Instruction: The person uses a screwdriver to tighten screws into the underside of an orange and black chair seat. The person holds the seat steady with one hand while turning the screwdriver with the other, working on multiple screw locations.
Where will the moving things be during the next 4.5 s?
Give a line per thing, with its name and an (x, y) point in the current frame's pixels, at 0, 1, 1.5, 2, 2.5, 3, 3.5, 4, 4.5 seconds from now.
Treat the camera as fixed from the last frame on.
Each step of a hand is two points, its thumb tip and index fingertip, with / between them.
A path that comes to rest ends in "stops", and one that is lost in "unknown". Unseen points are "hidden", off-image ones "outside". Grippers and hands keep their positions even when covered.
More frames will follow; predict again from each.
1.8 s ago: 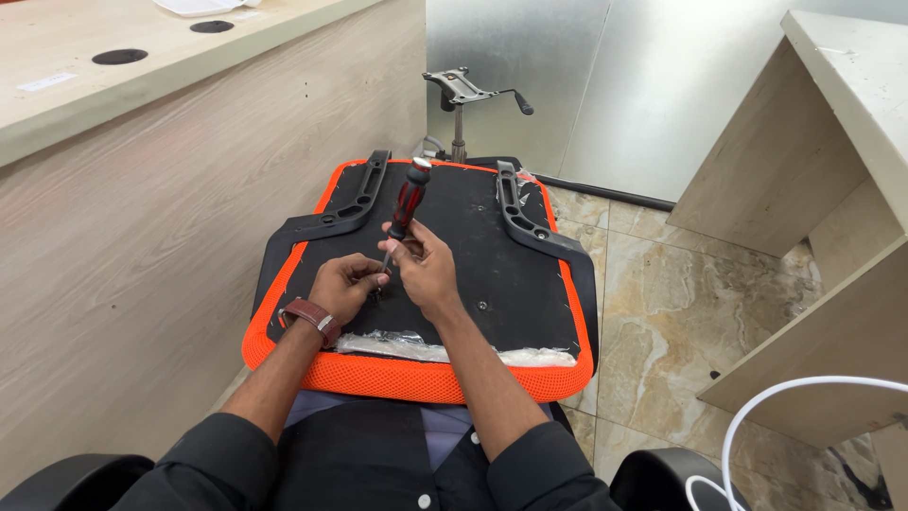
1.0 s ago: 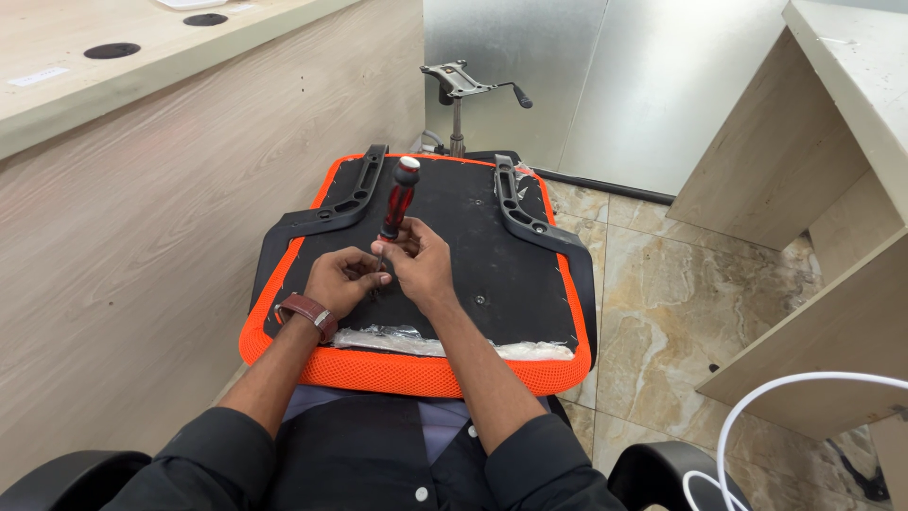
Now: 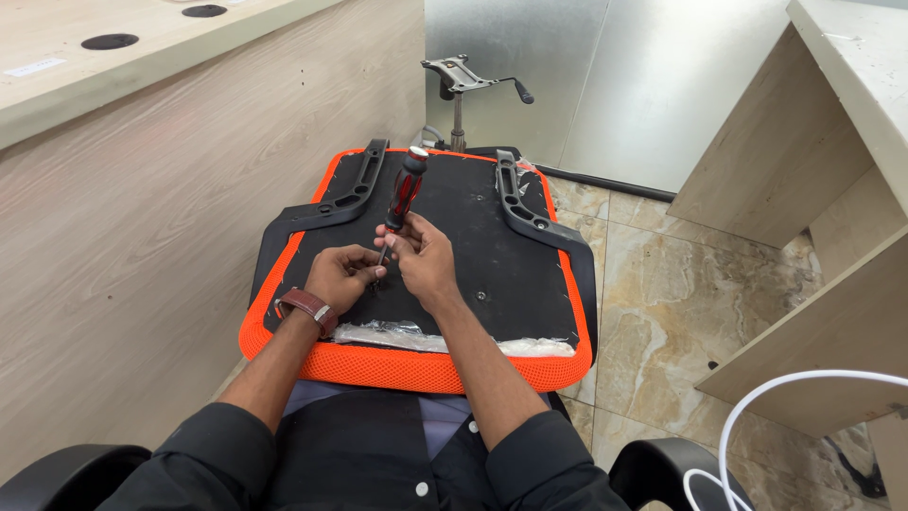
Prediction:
right hand: (387, 235)/(387, 214) (380, 241)/(381, 220) (379, 241)/(390, 207) (377, 244)/(390, 213) (379, 242)/(395, 225) (378, 242)/(395, 226) (368, 237)/(385, 216) (378, 234)/(385, 213) (379, 227)/(387, 195)

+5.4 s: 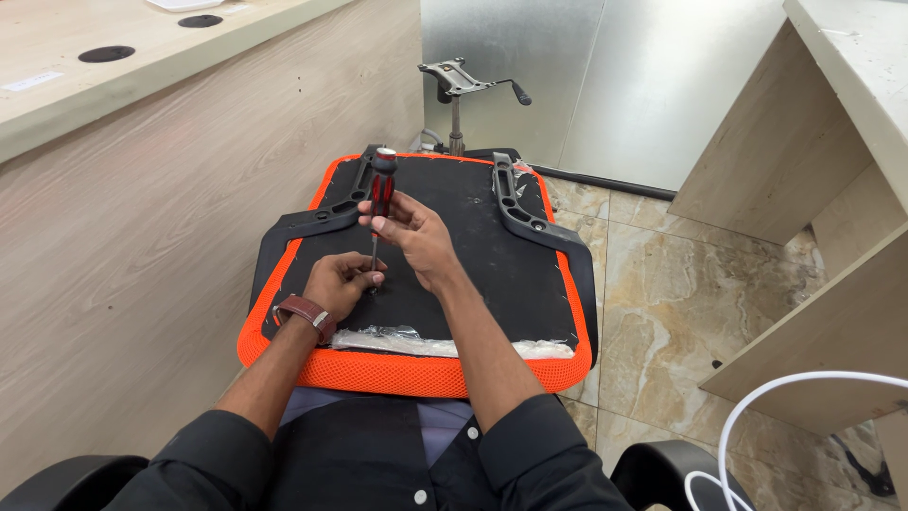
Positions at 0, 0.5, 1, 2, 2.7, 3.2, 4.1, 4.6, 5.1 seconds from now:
red and black screwdriver: (380, 207) (391, 214) (398, 220) (394, 217) (398, 218) (402, 218) (401, 218) (392, 215) (396, 222)
left hand: (383, 275)/(385, 267) (383, 274)/(385, 267) (384, 277)/(384, 269) (385, 275)/(383, 271) (385, 276)/(387, 274) (385, 276)/(387, 271) (385, 280)/(384, 270) (385, 283)/(384, 273) (396, 301)/(394, 299)
right hand: (375, 222)/(373, 196) (378, 233)/(383, 208) (375, 239)/(384, 213) (374, 240)/(385, 213) (386, 233)/(391, 206) (391, 233)/(392, 208) (385, 233)/(398, 212) (381, 233)/(383, 202) (374, 242)/(387, 225)

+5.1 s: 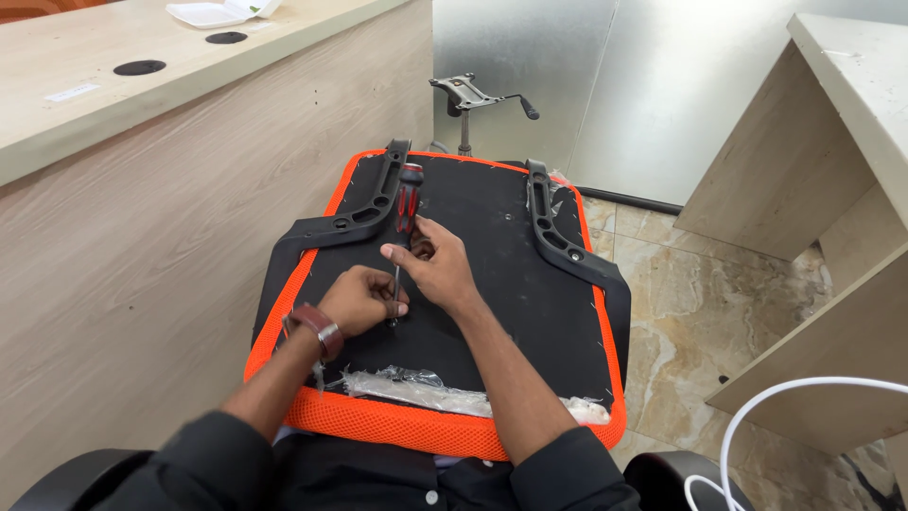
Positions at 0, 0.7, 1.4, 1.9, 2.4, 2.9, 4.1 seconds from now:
red and black screwdriver: (404, 231) (395, 253) (392, 248) (407, 248) (410, 246) (406, 246) (404, 252)
left hand: (403, 308)/(401, 307) (411, 336)/(402, 327) (389, 338)/(392, 319) (394, 330)/(394, 318) (395, 330)/(392, 316) (392, 332)/(390, 316) (395, 315)/(394, 301)
right hand: (383, 250)/(395, 234) (386, 280)/(392, 241) (383, 269)/(387, 241) (396, 267)/(406, 230) (400, 263)/(409, 228) (395, 264)/(402, 229) (386, 274)/(399, 241)

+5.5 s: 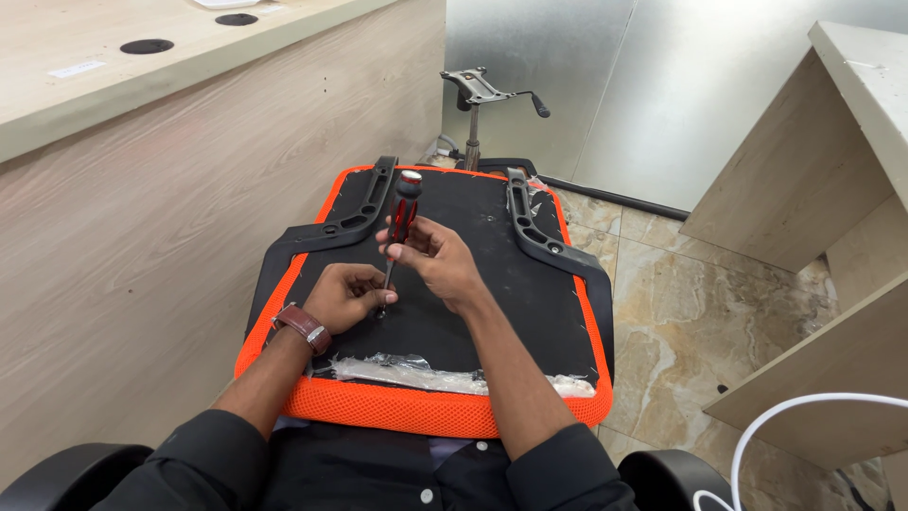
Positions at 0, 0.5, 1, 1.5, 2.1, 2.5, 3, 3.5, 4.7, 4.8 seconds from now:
red and black screwdriver: (397, 236) (399, 239) (403, 244) (409, 241) (405, 240) (405, 242) (415, 245) (415, 247) (402, 238) (401, 237)
left hand: (393, 298)/(392, 291) (392, 294)/(390, 289) (400, 295)/(400, 292) (396, 301)/(395, 291) (396, 301)/(397, 289) (398, 298)/(403, 291) (400, 301)/(402, 295) (401, 305)/(393, 300) (403, 287)/(393, 287) (407, 277)/(402, 278)

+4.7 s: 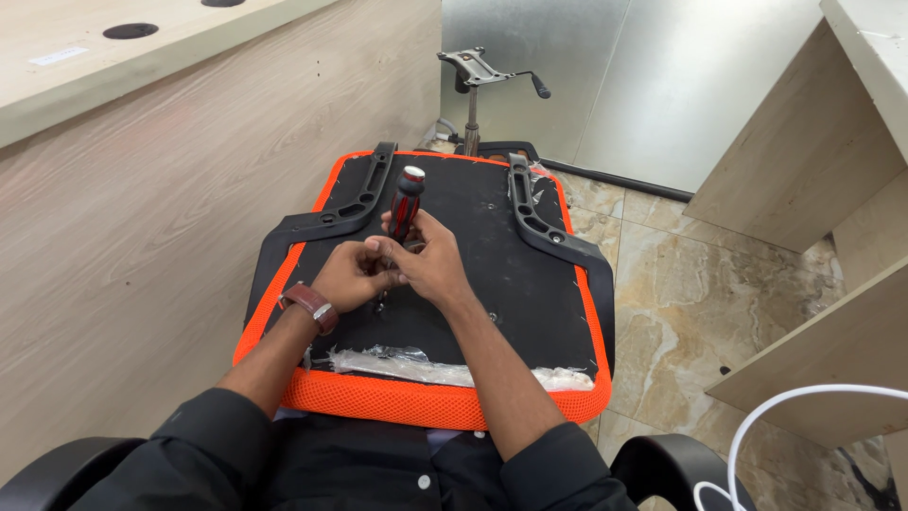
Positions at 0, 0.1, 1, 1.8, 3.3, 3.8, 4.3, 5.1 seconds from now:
left hand: (402, 278)/(391, 278) (406, 268)/(400, 268) (395, 288)/(393, 278) (393, 283)/(404, 276) (394, 291)/(381, 297) (395, 285)/(383, 285) (393, 287)/(390, 278) (390, 282)/(386, 288)

